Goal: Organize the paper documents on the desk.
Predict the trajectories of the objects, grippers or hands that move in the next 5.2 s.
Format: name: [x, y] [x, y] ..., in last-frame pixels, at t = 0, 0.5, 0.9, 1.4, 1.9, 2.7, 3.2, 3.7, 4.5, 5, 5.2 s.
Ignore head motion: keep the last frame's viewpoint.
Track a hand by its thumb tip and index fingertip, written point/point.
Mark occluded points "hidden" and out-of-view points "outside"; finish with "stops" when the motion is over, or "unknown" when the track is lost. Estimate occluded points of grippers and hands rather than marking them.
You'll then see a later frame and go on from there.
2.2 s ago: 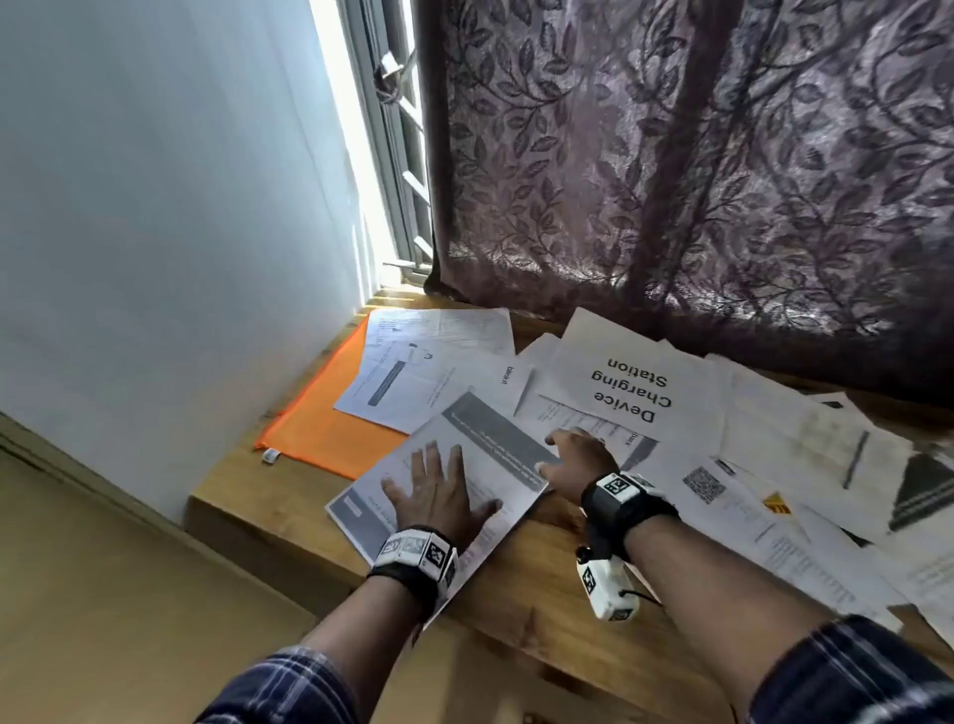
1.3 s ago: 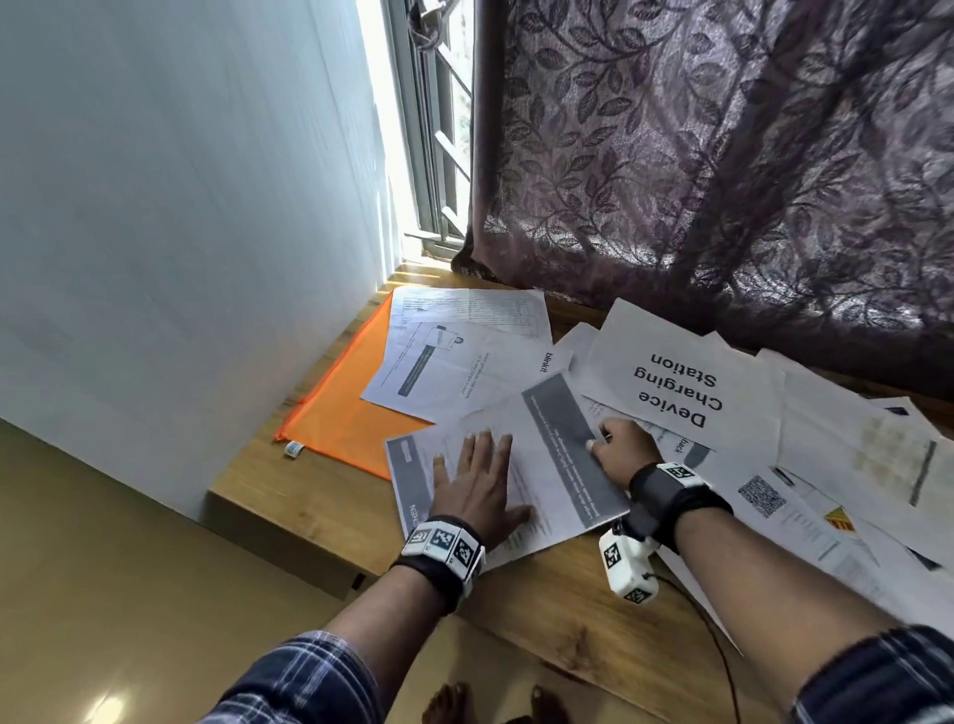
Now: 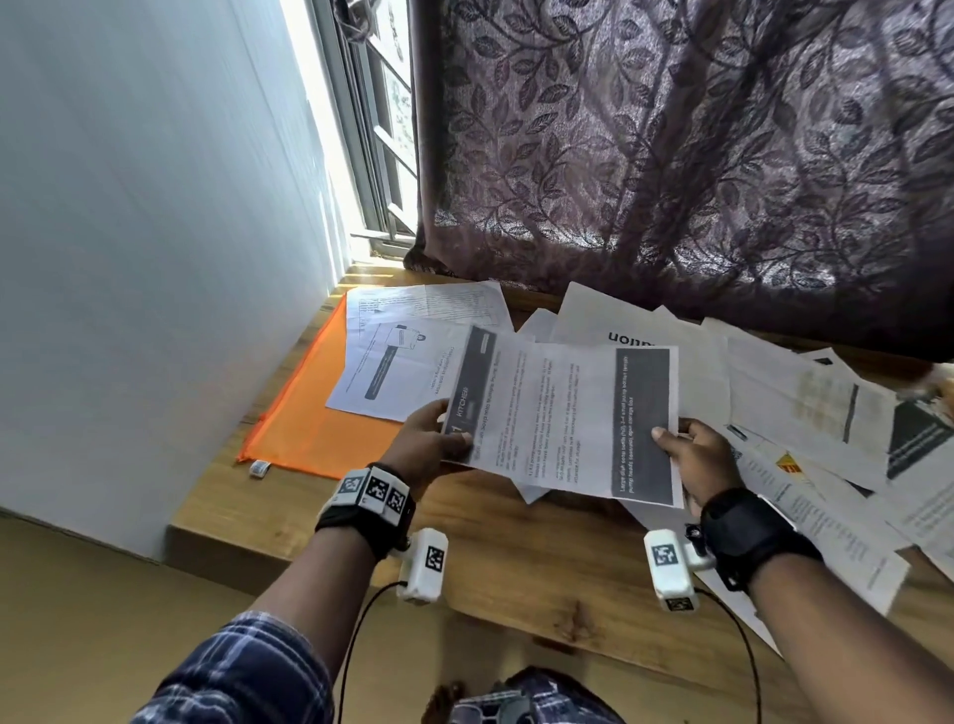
3791 Kitchen sheet with dark bands: [563, 418] [575, 419] [587, 426] [617, 414] [581, 413] [584, 428] [578, 416] [587, 422] [603, 425] [609, 429] [618, 431]
sheet with QR code and photos: [805, 537] [805, 537] [805, 537] [805, 537] [805, 537] [804, 544] [777, 492] [747, 482] [746, 489] stops
left hand: [468, 442]/[473, 411] [481, 401]/[493, 376] [499, 365]/[499, 345] [573, 415]/[576, 394] [546, 417]/[543, 401] [551, 432]/[545, 416] [543, 414]/[547, 401] [555, 416]/[556, 404] [581, 418]/[578, 406] [578, 419]/[584, 408] [585, 418]/[590, 408]
right hand: [652, 434]/[650, 428] [645, 385]/[672, 356] [651, 402]/[652, 406] [687, 430]/[678, 427] [808, 475]/[799, 469] [749, 478]/[752, 451] [719, 444]/[699, 435] [804, 488]/[831, 484] [773, 460]/[864, 499] [775, 473]/[874, 491] [766, 468]/[834, 484]

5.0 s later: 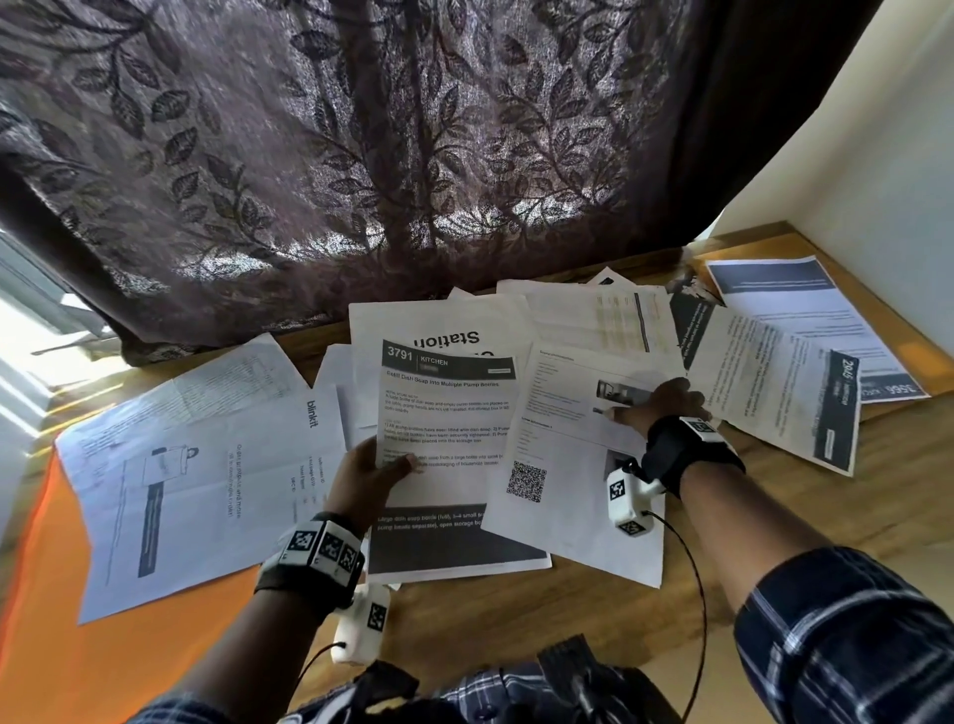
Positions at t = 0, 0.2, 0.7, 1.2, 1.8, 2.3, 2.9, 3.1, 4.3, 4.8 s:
3791 Kitchen sheet with dark bands: [449, 454] [458, 451] [472, 457] [467, 455] hidden hidden hidden hidden hidden hidden
sheet with QR code and photos: [581, 458] [580, 459] [585, 450] [584, 445] [492, 447] [460, 416] [432, 393] [413, 388] [397, 446] [396, 446]
blinkit printed sheet: [209, 502] [209, 502] [209, 502] [209, 502] [209, 502] [209, 502] [209, 502] [209, 502] [246, 486] [251, 485]
left hand: [413, 460]/[414, 445] [420, 455]/[421, 441] [447, 463]/[443, 447] [443, 455]/[445, 442] [440, 441]/[443, 434] [395, 420]/[405, 408] [389, 421]/[394, 398] [381, 415]/[388, 392] [296, 460]/[269, 393] [271, 416]/[265, 398]
right hand: [607, 412]/[682, 389] [599, 412]/[653, 398] [579, 401]/[597, 342] [591, 380]/[587, 351] [492, 363]/[487, 350] [521, 380]/[531, 355] [508, 387]/[503, 362] [506, 386]/[500, 365] [494, 451]/[490, 445] [488, 451]/[493, 446]

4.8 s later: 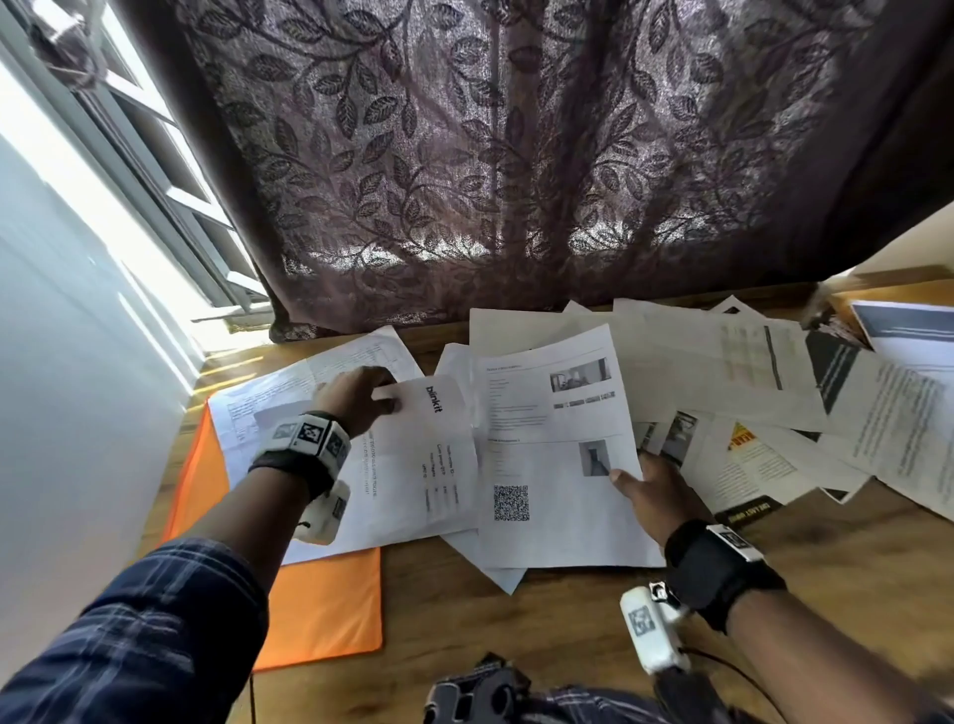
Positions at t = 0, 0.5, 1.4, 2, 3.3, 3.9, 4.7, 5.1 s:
blinkit printed sheet: [380, 466] [377, 454] [522, 437] [551, 376] [538, 426] [508, 442] [533, 470] [542, 491]
sheet with dense text table: [306, 391] [306, 391] [306, 391] [306, 391] [318, 411] [319, 404] [440, 428] [474, 457]
left hand: [399, 403]/[394, 386] [364, 377]/[367, 367] [446, 393]/[441, 384] [473, 364]/[461, 341] [374, 449]/[361, 421] [365, 417]/[356, 405] [500, 429]/[495, 435] [520, 455]/[540, 451]
right hand: [609, 468]/[609, 464] [628, 470]/[620, 454] [599, 424]/[582, 424] [597, 387]/[597, 372] [578, 440]/[572, 437] [551, 453]/[545, 449] [539, 454]/[533, 457] [539, 436]/[531, 449]

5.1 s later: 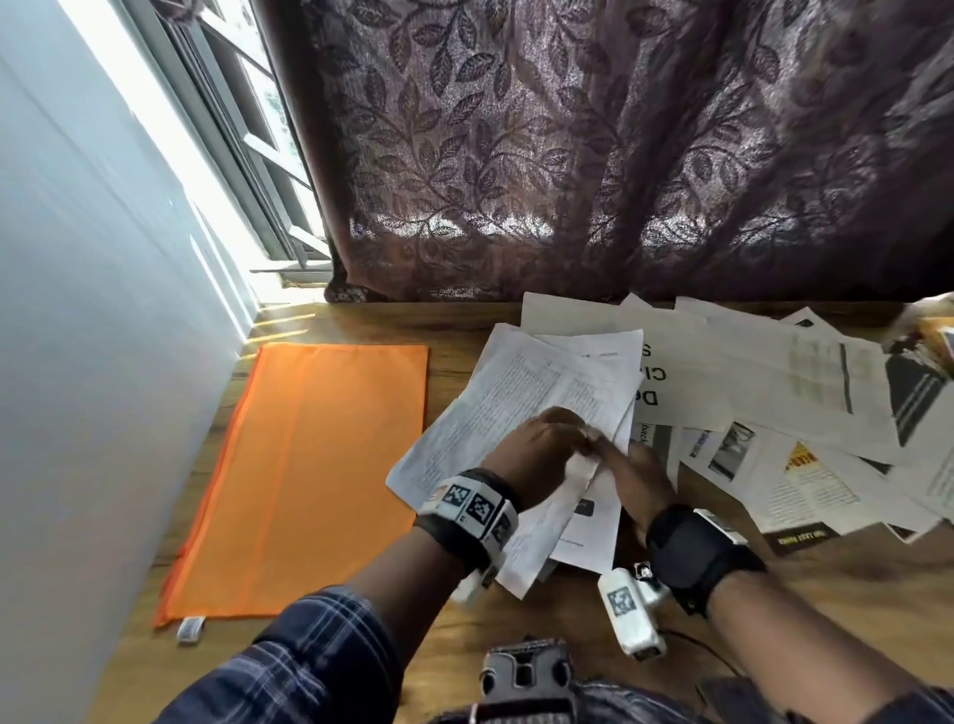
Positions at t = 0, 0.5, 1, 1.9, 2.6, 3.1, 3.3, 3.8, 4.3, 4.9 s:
sheet with dense text table: [519, 440] [542, 428] [580, 366] [725, 415] [859, 489] [843, 495] [838, 494] [843, 492] [825, 501] hidden
Device Charging Station sign: [648, 366] [648, 366] [648, 366] [648, 366] [652, 369] [637, 365] [637, 364] [633, 359] [732, 417] [762, 450]
left hand: [566, 445]/[587, 443] [497, 369]/[476, 385] [496, 329]/[488, 329] [604, 431]/[607, 427] [626, 430]/[634, 410] [622, 427]/[619, 383] [595, 426]/[604, 400] [624, 387]/[605, 387] [774, 439]/[752, 440] [731, 420]/[718, 391]
right hand: [588, 428]/[578, 440] [609, 410]/[599, 410] [623, 372]/[628, 353] [742, 437]/[737, 419] [855, 507]/[849, 495] [839, 507]/[833, 498] [836, 511]/[831, 503] [842, 507]/[835, 491] [792, 478]/[785, 468] [797, 482]/[792, 464]

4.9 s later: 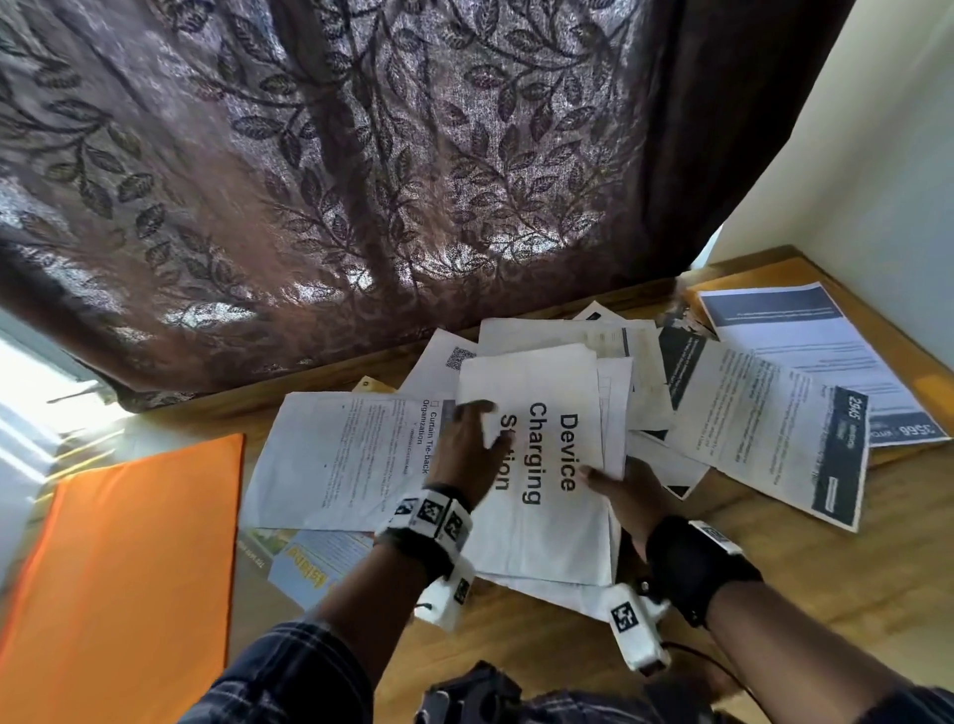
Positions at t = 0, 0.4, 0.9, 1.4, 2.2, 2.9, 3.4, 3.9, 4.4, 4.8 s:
Device Charging Station sign: [537, 455] [538, 444] [557, 432] [564, 421] [591, 482] [644, 458] [631, 451] [625, 450] [534, 460] [484, 448]
Curtain Tie-back Organization sheet: [355, 463] [355, 463] [355, 463] [355, 463] [336, 474] [356, 533] [389, 535] [375, 528] [381, 497] [388, 515]
left hand: [509, 434]/[497, 409] [466, 384]/[466, 383] [483, 423]/[463, 386] [477, 451]/[472, 422] [455, 533]/[443, 487] [502, 505]/[489, 497] [420, 472]/[383, 434] [354, 450]/[360, 431] [332, 438]/[332, 430] [332, 456]/[332, 451]
right hand: [576, 474]/[575, 457] [585, 469]/[580, 436] [587, 447]/[590, 413] [593, 451]/[593, 425] [616, 516]/[618, 494] [666, 484]/[669, 481] [655, 477]/[657, 468] [651, 478]/[654, 457] [565, 479]/[561, 449] [472, 468]/[457, 467]

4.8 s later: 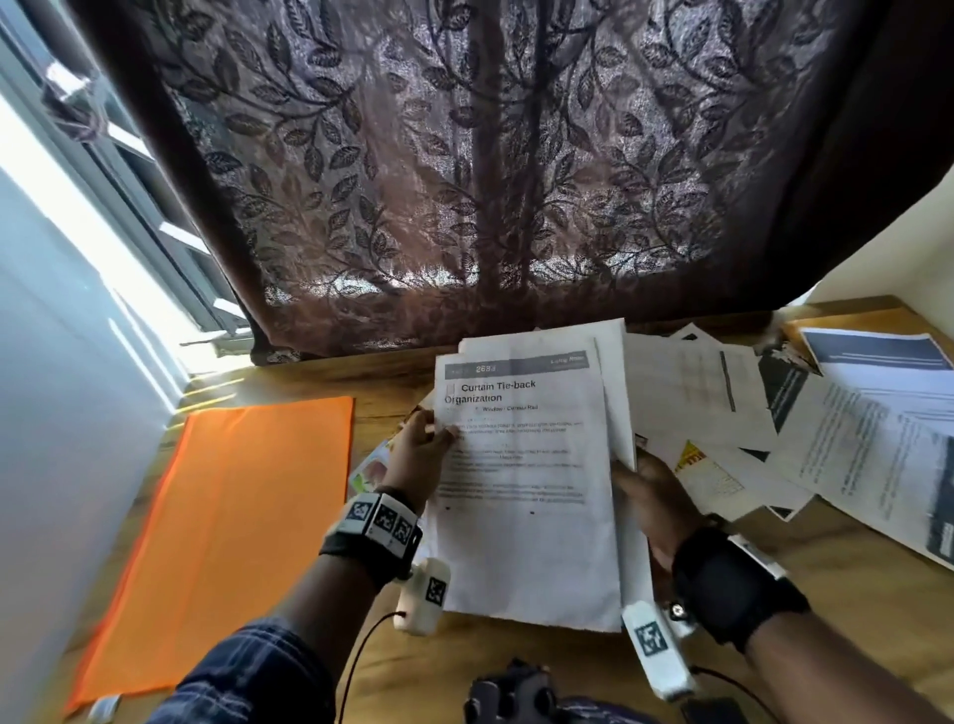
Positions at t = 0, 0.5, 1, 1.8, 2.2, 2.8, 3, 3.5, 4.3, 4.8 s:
Curtain Tie-back Organization sheet: [525, 478] [514, 428] [551, 446] [462, 446] [442, 450] [437, 450] [434, 442] [442, 435] [450, 446] [455, 455]
faded sheet with yellow rows and dark stripe: [693, 388] [693, 388] [693, 388] [693, 388] [656, 376] [654, 372] [626, 382] [611, 472] [620, 480] [612, 402]
left hand: [458, 423]/[455, 419] [445, 407]/[442, 393] [488, 467]/[486, 438] [428, 463]/[421, 450] [405, 462]/[404, 453] [401, 460]/[400, 450] [402, 450]/[396, 440] [410, 440]/[406, 427] [419, 451]/[417, 443] [429, 452]/[422, 449]
right hand: [600, 450]/[581, 449] [572, 446]/[566, 427] [589, 476]/[591, 450] [583, 411]/[579, 423] [568, 423]/[591, 382] [600, 391]/[592, 378] [597, 416]/[579, 397] [690, 556]/[632, 546] [649, 460]/[696, 453] [676, 361]/[682, 356]

